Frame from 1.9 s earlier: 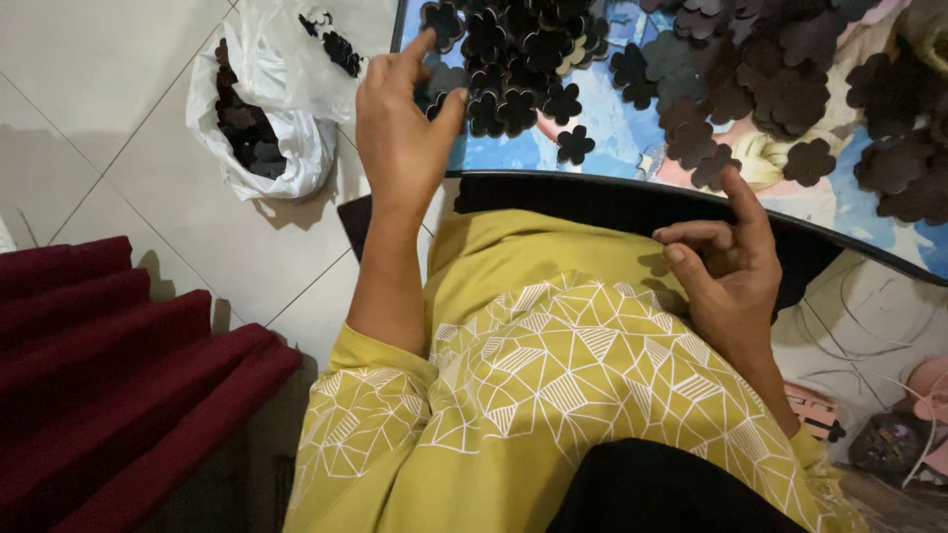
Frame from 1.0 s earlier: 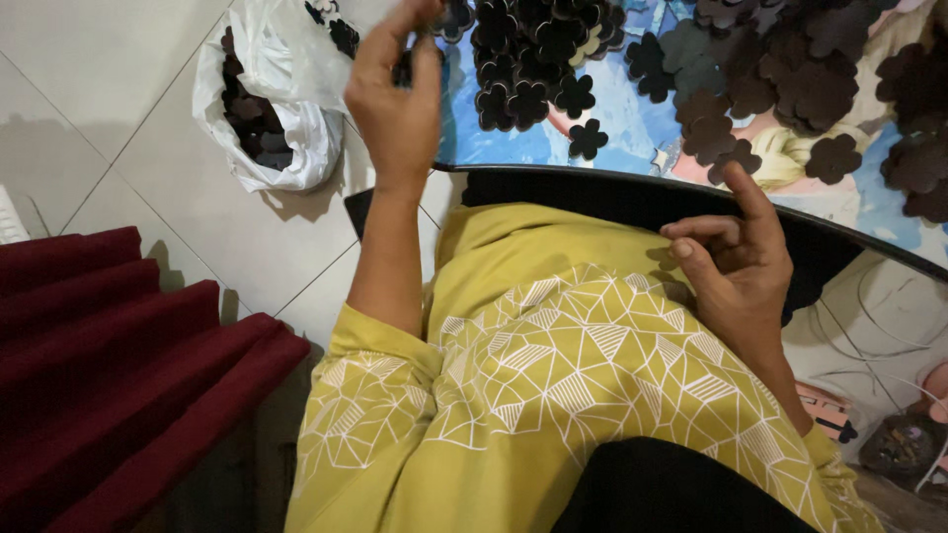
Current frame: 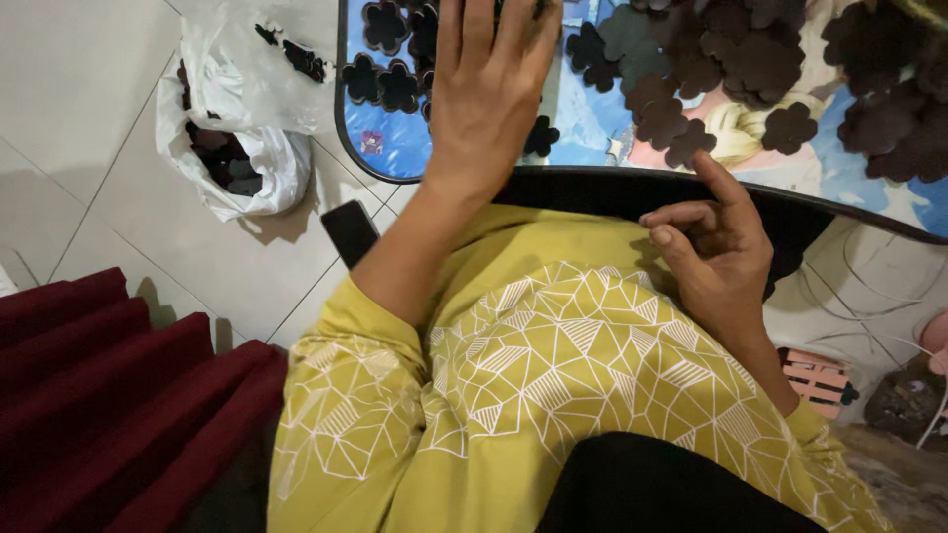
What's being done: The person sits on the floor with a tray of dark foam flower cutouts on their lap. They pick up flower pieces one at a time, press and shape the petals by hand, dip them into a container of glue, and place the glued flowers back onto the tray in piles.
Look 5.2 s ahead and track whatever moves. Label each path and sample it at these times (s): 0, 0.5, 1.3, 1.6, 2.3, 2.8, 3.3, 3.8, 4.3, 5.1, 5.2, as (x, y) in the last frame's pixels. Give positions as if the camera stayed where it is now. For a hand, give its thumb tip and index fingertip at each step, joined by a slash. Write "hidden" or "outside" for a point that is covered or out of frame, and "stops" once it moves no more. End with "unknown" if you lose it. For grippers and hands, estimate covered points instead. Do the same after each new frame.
black flower cutout with white back: hidden (538, 13) (633, 102) (643, 109) (643, 110) (642, 99) (697, 171) (697, 181) (697, 208) (688, 212) (688, 216)
left hand: (529, 54)/outside (532, 58)/(537, 57) (619, 101)/(624, 62) (626, 110)/(633, 73) (627, 113)/(638, 77) (620, 107)/(620, 50) (666, 175)/(679, 110) (672, 181)/(683, 107) (677, 196)/(696, 129) (668, 196)/(687, 149) (675, 203)/(697, 149)
right hand: (658, 230)/(701, 160) (665, 234)/(710, 165) (909, 68)/outside (866, 69)/outside (888, 52)/outside (900, 152)/(922, 97) (735, 229)/(713, 195) (719, 225)/(699, 187) (731, 222)/(779, 200) (712, 227)/(790, 188) (714, 229)/(783, 195)

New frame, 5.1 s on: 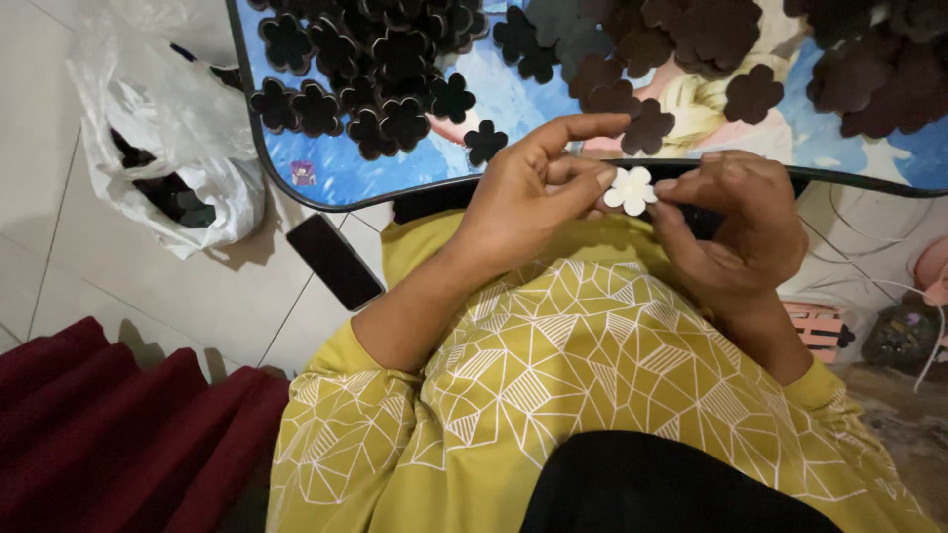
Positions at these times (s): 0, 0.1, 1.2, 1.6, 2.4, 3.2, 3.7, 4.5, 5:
black flower cutout with white back: (631, 190) (631, 193) (705, 157) (691, 164) (659, 177) (645, 173) (650, 179) (610, 200) (628, 210)
brown flower cutout: (595, 80) (595, 80) (595, 80) (595, 80) (595, 80) (595, 80) (574, 88) (526, 95) (582, 159)
brown flower cutout: hidden hidden (583, 52) (583, 52) (583, 52) (583, 52) (568, 76) (554, 75) (558, 90)
left hand: (609, 175)/(625, 121) (616, 182)/(633, 121) (550, 46)/outside (550, 45)/outside (564, 106)/(557, 66) (536, 59)/outside (577, 85)/(577, 56) (542, 96)/(538, 78) (561, 159)/(582, 128)
right hand: (658, 201)/(723, 160) (663, 201)/(719, 167) (724, 181)/(799, 131) (716, 180)/(787, 135) (687, 187)/(748, 143) (672, 187)/(727, 137) (675, 194)/(729, 146) (634, 212)/(673, 153) (656, 213)/(687, 153)

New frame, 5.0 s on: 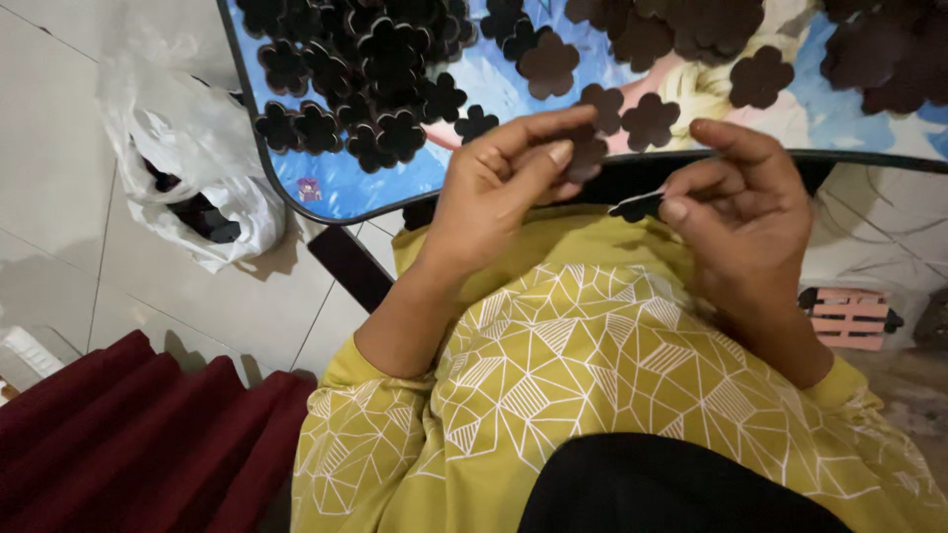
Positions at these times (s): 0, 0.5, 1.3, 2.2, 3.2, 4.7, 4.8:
black flower cutout with white back: (638, 204) (634, 214) (619, 215) (607, 204) stops
brown flower cutout: (581, 154) (614, 205) (617, 211) (607, 199) stops
left hand: (561, 154)/(583, 120) (588, 227)/(612, 155) (589, 240)/(610, 156) (603, 213)/(602, 157) (599, 215)/(590, 151) stops
right hand: (669, 206)/(702, 139) (666, 207)/(689, 136) (654, 209)/(673, 138) (636, 205)/(659, 136) stops

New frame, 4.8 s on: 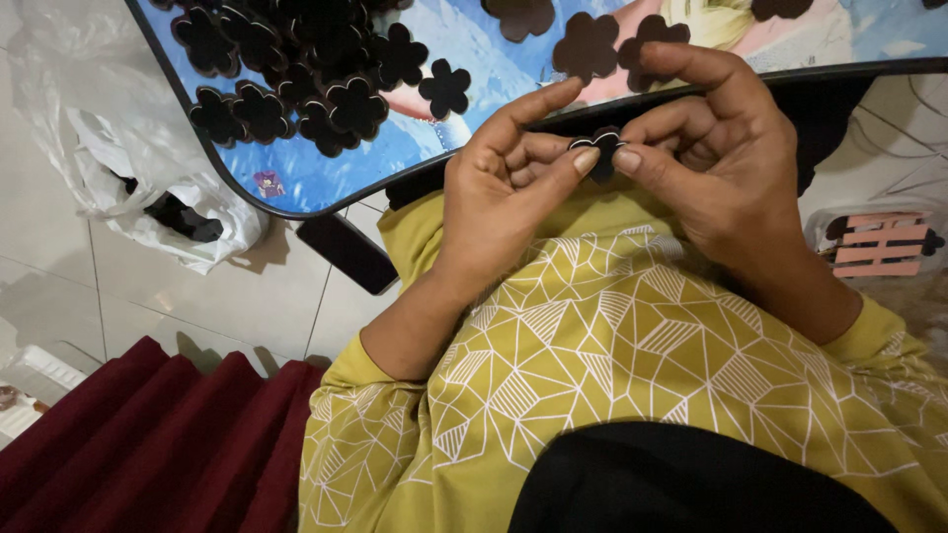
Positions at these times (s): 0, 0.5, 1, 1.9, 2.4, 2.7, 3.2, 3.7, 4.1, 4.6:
black flower cutout with white back: (598, 154) (599, 152) (605, 151) (604, 155) (602, 158) (598, 191) (560, 204) (426, 144) (311, 93) (311, 93)
brown flower cutout: (598, 151) (599, 150) (605, 150) (604, 153) (602, 158) (598, 191) (560, 204) (426, 144) (311, 93) (311, 93)
black flower cutout with white back: (444, 89) (444, 89) (444, 89) (444, 89) (444, 89) (444, 89) (444, 89) (444, 89) (480, 119) (571, 168)
left hand: (584, 159)/(569, 85) (584, 157)/(571, 79) (588, 171)/(568, 70) (604, 187)/(580, 76) (586, 168)/(572, 82) (573, 196)/(579, 119) (551, 215)/(540, 133) (323, 106)/(258, 56) (469, 177)/(479, 133) (544, 181)/(529, 107)
right hand: (627, 157)/(657, 65) (626, 154)/(656, 65) (636, 151)/(651, 67) (630, 159)/(661, 69) (606, 193)/(641, 65) (610, 216)/(634, 91) (585, 206)/(606, 85) (609, 183)/(628, 89) (624, 181)/(611, 120) (629, 185)/(599, 168)

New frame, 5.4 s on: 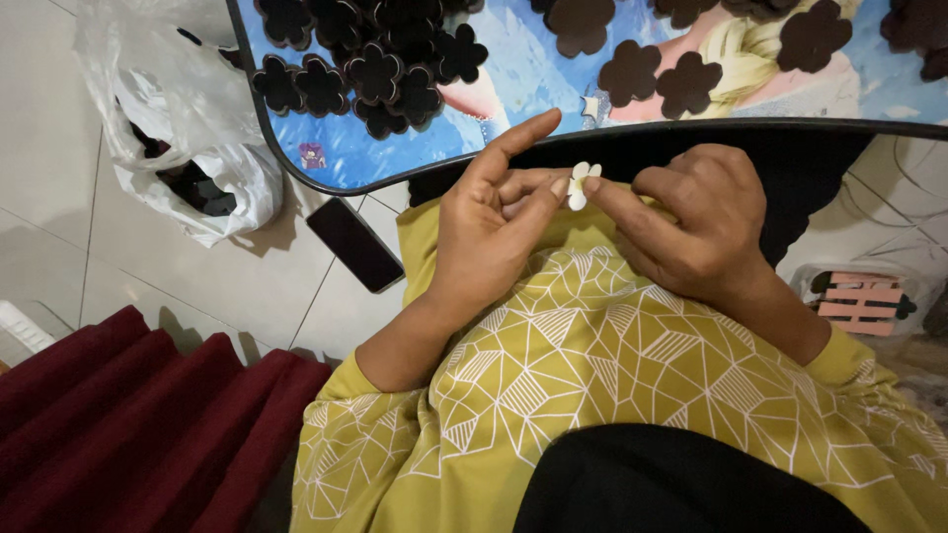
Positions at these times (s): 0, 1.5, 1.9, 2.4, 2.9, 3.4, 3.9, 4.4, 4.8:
black flower cutout with white back: (582, 185) (640, 174) (664, 154) (661, 182) (625, 193) (622, 192) (618, 189) stops
brown flower cutout: (579, 21) (579, 21) (561, 22) (594, 164) (615, 188) stops
left hand: (559, 189)/(550, 120) (570, 146)/(565, 94) (561, 42)/outside (579, 158)/(593, 138) (588, 181)/(617, 159) (577, 168)/(616, 158) (585, 174)/(617, 160) (608, 203)/(619, 159) (607, 199)/(618, 156)
right hand: (611, 212)/(591, 185) (669, 177)/(743, 117) (696, 168)/(778, 96) (695, 176)/(746, 99) (663, 191)/(703, 115) (659, 192)/(703, 115) (654, 187)/(697, 111) stops

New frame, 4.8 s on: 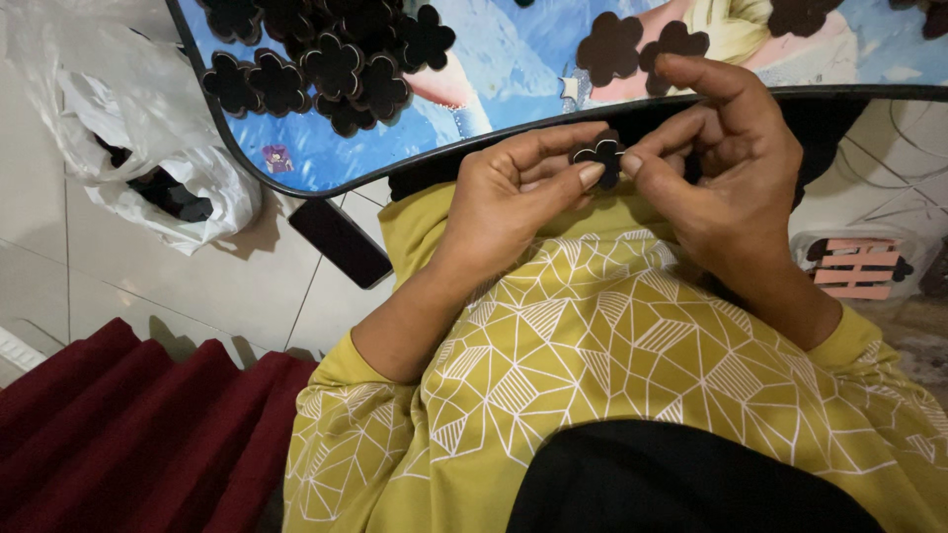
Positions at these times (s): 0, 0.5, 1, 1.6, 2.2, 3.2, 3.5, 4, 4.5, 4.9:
left hand: (591, 175)/(600, 129) (588, 172)/(597, 130) (582, 167)/(591, 126) (587, 166)/(590, 118) (585, 160)/(581, 107) (593, 173)/(583, 103) (588, 167)/(576, 97) stops
right hand: (636, 160)/(673, 77) (631, 160)/(667, 79) (645, 147)/(668, 64) (624, 163)/(657, 76) (604, 183)/(640, 76) (631, 164)/(672, 59) (617, 170)/(649, 68) (620, 171)/(655, 71) (621, 172)/(658, 64) (618, 170)/(655, 61)

